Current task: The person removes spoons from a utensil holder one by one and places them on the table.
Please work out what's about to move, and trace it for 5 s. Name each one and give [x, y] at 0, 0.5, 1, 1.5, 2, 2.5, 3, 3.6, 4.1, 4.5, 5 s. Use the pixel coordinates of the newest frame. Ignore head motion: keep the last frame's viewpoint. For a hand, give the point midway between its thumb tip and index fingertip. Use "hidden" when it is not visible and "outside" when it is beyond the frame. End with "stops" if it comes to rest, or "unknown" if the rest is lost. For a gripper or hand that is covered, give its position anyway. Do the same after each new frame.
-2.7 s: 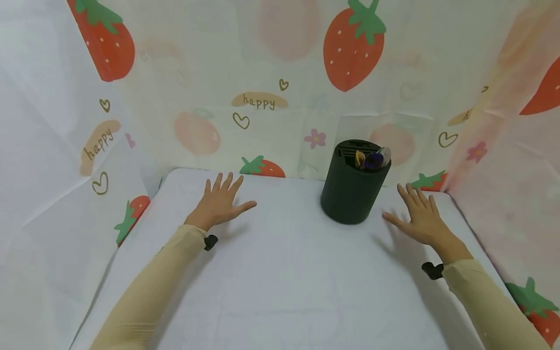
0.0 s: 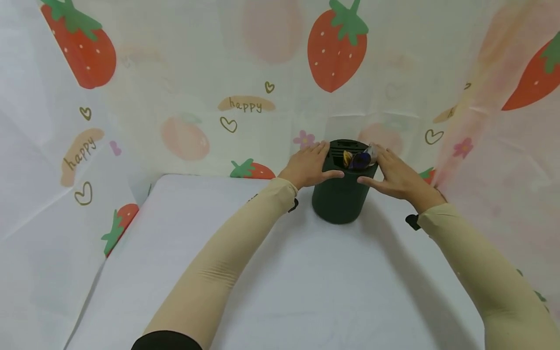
dark green utensil holder: [343, 183] [343, 182] [342, 183] [330, 184] [313, 184] [302, 184] [290, 185] [282, 186] stops
right hand: [354, 171] [354, 172] [352, 165] [338, 166] [321, 167] [310, 165] [300, 165] unknown

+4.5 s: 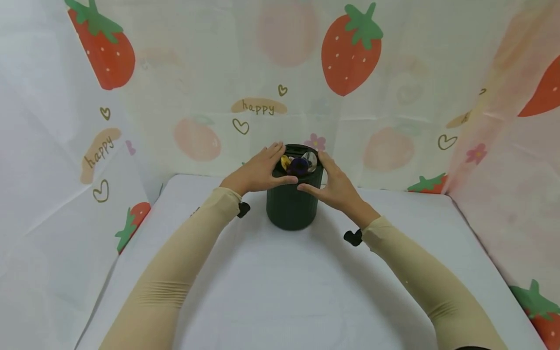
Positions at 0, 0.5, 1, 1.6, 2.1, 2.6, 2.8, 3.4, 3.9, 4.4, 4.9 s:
silver spoon with black handle: [310, 160] [310, 160] [310, 160] [309, 161] [310, 158] [315, 148] [318, 144] [331, 138] [342, 151] [346, 179] [342, 204]
right hand: [304, 169] [308, 170] [313, 165] [308, 167] [311, 163] [317, 150] [321, 144] [341, 128] [349, 135] [346, 160] [341, 180]

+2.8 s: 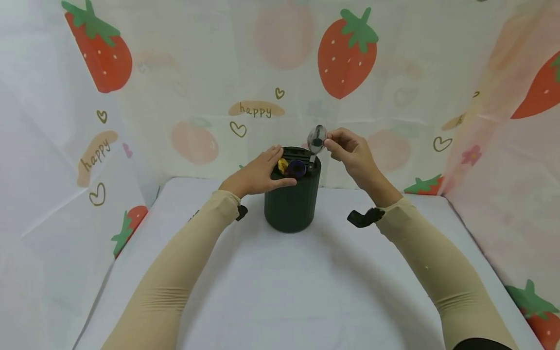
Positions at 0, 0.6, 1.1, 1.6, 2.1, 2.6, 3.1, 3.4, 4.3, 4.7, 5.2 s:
silver spoon with black handle: [315, 146] [328, 140] [339, 153] [343, 180] [339, 205] [339, 215] [338, 220] [337, 223] [334, 230] stops
right hand: [319, 146] [338, 130] [346, 137] [343, 162] [338, 182] [336, 189] [335, 193] [334, 197] [330, 203] [332, 207] [334, 210]

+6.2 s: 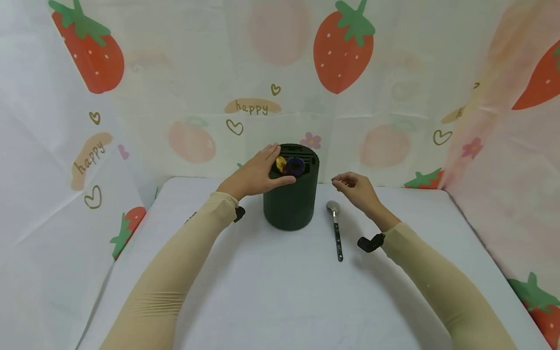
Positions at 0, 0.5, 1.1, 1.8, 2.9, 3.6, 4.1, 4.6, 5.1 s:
purple spoon with ornate handle: hidden [295, 165] [295, 165] [296, 165] [296, 164] [298, 153] [306, 141] [316, 137] [326, 136]
right hand: [326, 181] [312, 163] [296, 162] [298, 166] [297, 163] [302, 152] [310, 142] [324, 133] [339, 126]

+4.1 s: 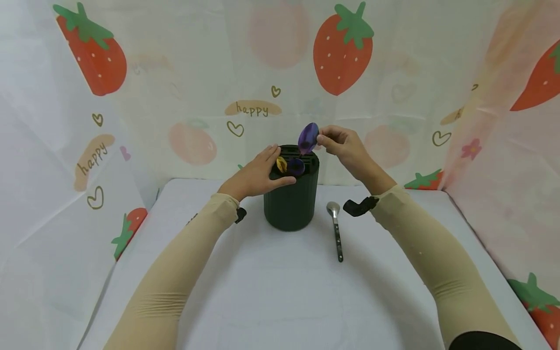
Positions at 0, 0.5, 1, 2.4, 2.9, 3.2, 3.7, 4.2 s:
purple spoon with ornate handle: [306, 142] [315, 138] [326, 137] [357, 169] [356, 194] [356, 202] [355, 209] [354, 220]
right hand: [310, 143] [324, 134] [338, 127] [363, 154] [357, 175] [355, 182] [356, 187] [352, 194]

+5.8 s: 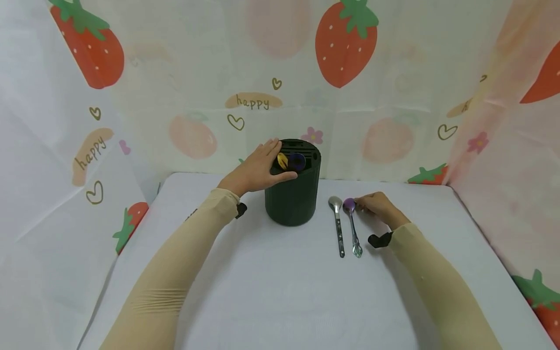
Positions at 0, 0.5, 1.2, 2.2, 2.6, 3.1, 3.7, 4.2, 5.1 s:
iridescent round-bowled spoon: [297, 161] [297, 161] [297, 161] [297, 161] [297, 161] [297, 161] [298, 160] [302, 154] [314, 139]
right hand: [347, 203] [347, 202] [348, 197] [321, 169] [310, 165] [302, 164] [300, 166] [303, 159] [315, 142]

